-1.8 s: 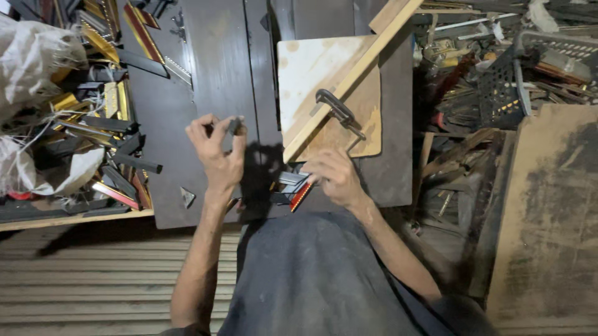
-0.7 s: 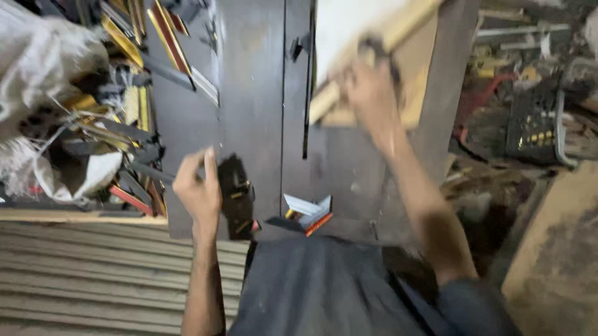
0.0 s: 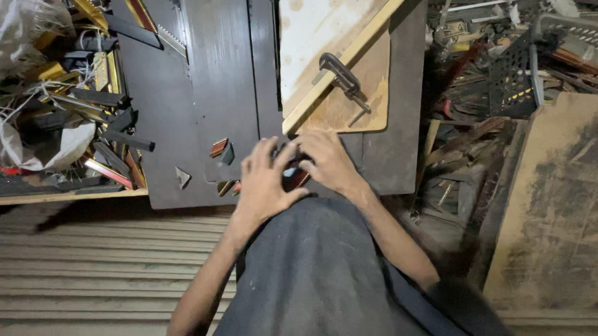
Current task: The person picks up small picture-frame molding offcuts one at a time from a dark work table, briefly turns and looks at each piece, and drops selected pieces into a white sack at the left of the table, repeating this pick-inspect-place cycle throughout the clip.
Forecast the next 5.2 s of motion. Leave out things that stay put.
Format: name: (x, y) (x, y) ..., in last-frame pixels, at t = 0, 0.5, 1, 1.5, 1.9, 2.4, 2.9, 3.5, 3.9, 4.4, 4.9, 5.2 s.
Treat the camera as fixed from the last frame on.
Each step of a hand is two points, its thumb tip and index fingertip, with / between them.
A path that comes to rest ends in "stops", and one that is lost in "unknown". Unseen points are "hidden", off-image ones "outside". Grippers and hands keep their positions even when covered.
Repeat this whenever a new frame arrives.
white woven sack: (26, 42) (26, 42) (26, 42) (26, 42) (26, 42) (26, 42) (26, 42) outside outside outside (29, 66) (29, 66)
bunch of cut molding pieces: (293, 175) (278, 157) (295, 134) (435, 31) hidden hidden hidden hidden hidden hidden hidden hidden
handful of molding strips: hidden hidden hidden hidden hidden hidden hidden hidden hidden hidden (150, 82) (187, 101)
left hand: (306, 192)/(291, 141) (282, 179)/(282, 154) (303, 143)/(307, 124) (443, 39)/outside (410, 82)/(413, 77) (330, 130)/(332, 124) (165, 116)/(167, 106) outside/(2, 64) (29, 96)/(33, 102) (12, 82)/(20, 87) (125, 71)/(128, 78) (162, 90)/(160, 97)
right hand: (301, 165)/(300, 150) (347, 155)/(353, 153) (406, 167)/(412, 166) (445, 153)/(448, 153) (439, 151)/(443, 150) (427, 134)/(429, 133) (350, 113)/(354, 112) (374, 102)/(376, 105) (386, 129)/(386, 135) (378, 120)/(384, 125) (370, 113)/(376, 114) (364, 111)/(369, 112)

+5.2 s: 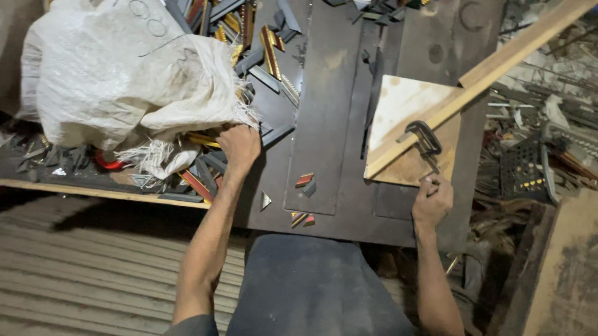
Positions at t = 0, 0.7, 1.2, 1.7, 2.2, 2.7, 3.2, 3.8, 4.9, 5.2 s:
wooden cutting sled with fence and clamp: (414, 133) (414, 133) (414, 133) (414, 133) (414, 133) (416, 121) (414, 144) stops
gold molding strip with dark back: hidden (332, 108) (332, 108) (325, 105) (354, 162) (370, 151) (369, 171) (361, 228) stops
silver molding strip: hidden (309, 131) (309, 131) (309, 131) (309, 131) (309, 131) (310, 141) (353, 170) (373, 185) (356, 222)
gold molding strip: hidden (293, 106) (293, 106) (293, 106) (293, 106) (293, 106) (293, 106) (293, 106) (289, 105) (338, 158)
left hand: (251, 125)/(244, 130) (275, 133)/(275, 121) (215, 242)/(202, 244) (316, 114)/(310, 102) (345, 167)/(341, 159) (352, 153)/(349, 149) (299, 145)/(301, 134) (343, 176)/(339, 167) (287, 114)/(282, 107) (330, 168)/(326, 160)
right hand: (427, 178)/(431, 179) (428, 182)/(431, 182) (426, 184)/(431, 184) (413, 184)/(418, 187) (423, 195)/(427, 196) (385, 148)/(380, 131) (387, 176)/(379, 156) (373, 208)/(374, 199) (381, 184)/(378, 175) (365, 226)/(364, 218)

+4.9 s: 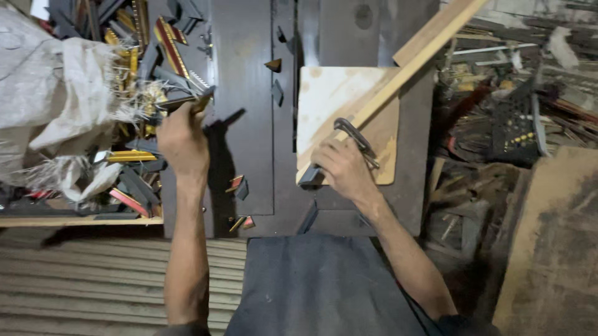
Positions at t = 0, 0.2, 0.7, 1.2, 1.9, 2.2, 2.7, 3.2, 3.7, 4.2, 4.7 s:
wooden cutting sled with fence and clamp: (349, 124) (348, 125) (347, 118) (345, 127) (348, 128) (348, 128) (345, 123) (347, 98) (346, 125) (346, 125) (346, 61)
silver molding strip: (311, 175) (296, 216) stops
gold molding strip: (198, 103) (262, 153) (304, 153) (308, 158) hidden hidden hidden hidden hidden hidden hidden
gold and red molding strip with gray back: (211, 164) (211, 164) (211, 164) (205, 169) (266, 173) (297, 174) (304, 157) (305, 135) (307, 182) (314, 216) (314, 216)
gray and silver molding strip: (177, 127) (177, 127) (177, 127) (177, 127) (177, 127) (177, 127) (177, 127) (164, 125) (191, 138) (300, 163) (297, 93)
left hand: (202, 112)/(193, 105) (258, 164)/(254, 155) (300, 160)/(297, 155) (216, 167)/(198, 168) (251, 156)/(246, 156) (281, 181)/(279, 177) (295, 170)/(288, 171) (180, 150)/(174, 124) (194, 147)/(186, 141) (291, 168)/(287, 163) (250, 154)/(244, 146)
right hand: (321, 171)/(315, 162) (309, 218)/(305, 211) (321, 155)/(311, 143) (324, 162)/(310, 143) (284, 210)/(282, 186) (317, 173)/(316, 165) (327, 167)/(319, 150) (323, 137)/(315, 119) (310, 182)/(310, 174) (322, 183)/(322, 174) (326, 93)/(316, 83)

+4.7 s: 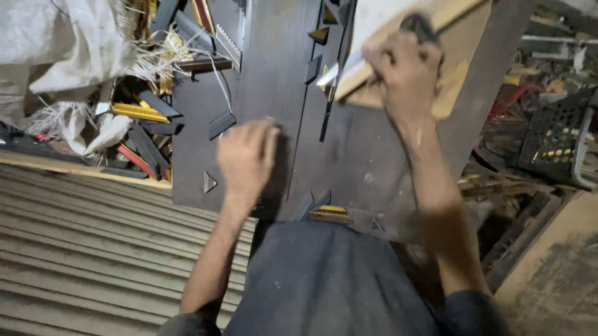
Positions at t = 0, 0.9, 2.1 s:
wooden cutting sled with fence and clamp: (411, 42) (387, 125) (387, 125)
gray and silver molding strip: (340, 71) (313, 198) (328, 199)
shiny yellow-gold molding strip: (140, 112) (135, 93) (329, 165)
left hand: (273, 134)/(267, 124) (172, 85)/(146, 80) (307, 162)/(301, 150)
right hand: (374, 75)/(365, 61) (325, 197)/(324, 186) (348, 176)/(350, 162)

